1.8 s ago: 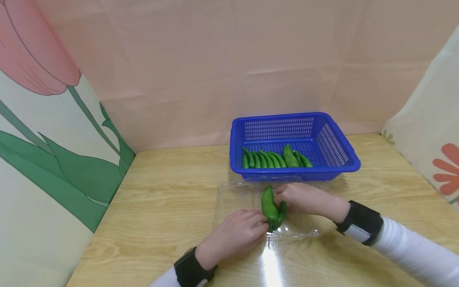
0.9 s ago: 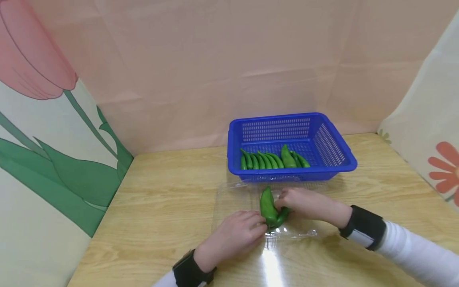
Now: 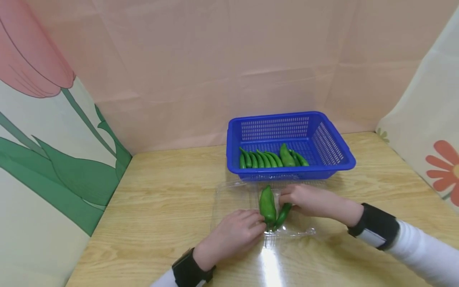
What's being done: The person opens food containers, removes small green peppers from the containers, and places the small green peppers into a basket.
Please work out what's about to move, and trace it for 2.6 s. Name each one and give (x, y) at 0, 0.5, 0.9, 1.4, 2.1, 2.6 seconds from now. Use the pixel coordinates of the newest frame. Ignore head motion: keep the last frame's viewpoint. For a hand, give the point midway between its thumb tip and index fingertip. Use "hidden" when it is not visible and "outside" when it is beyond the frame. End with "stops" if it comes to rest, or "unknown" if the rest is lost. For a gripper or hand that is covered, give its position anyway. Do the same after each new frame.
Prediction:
thin curved green pepper: (283, 214) (286, 209) (284, 203) (282, 184) (286, 150) (287, 140)
right hand: (296, 210) (300, 205) (300, 199) (297, 183) (301, 154) (302, 143)

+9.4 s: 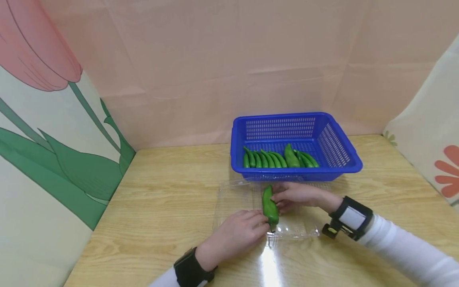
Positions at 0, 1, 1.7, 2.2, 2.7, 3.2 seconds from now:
large thick green pepper: (270, 206) (271, 205) (279, 204) (293, 182) (305, 144) hidden
right hand: (283, 197) (284, 199) (289, 197) (301, 173) (314, 134) unknown

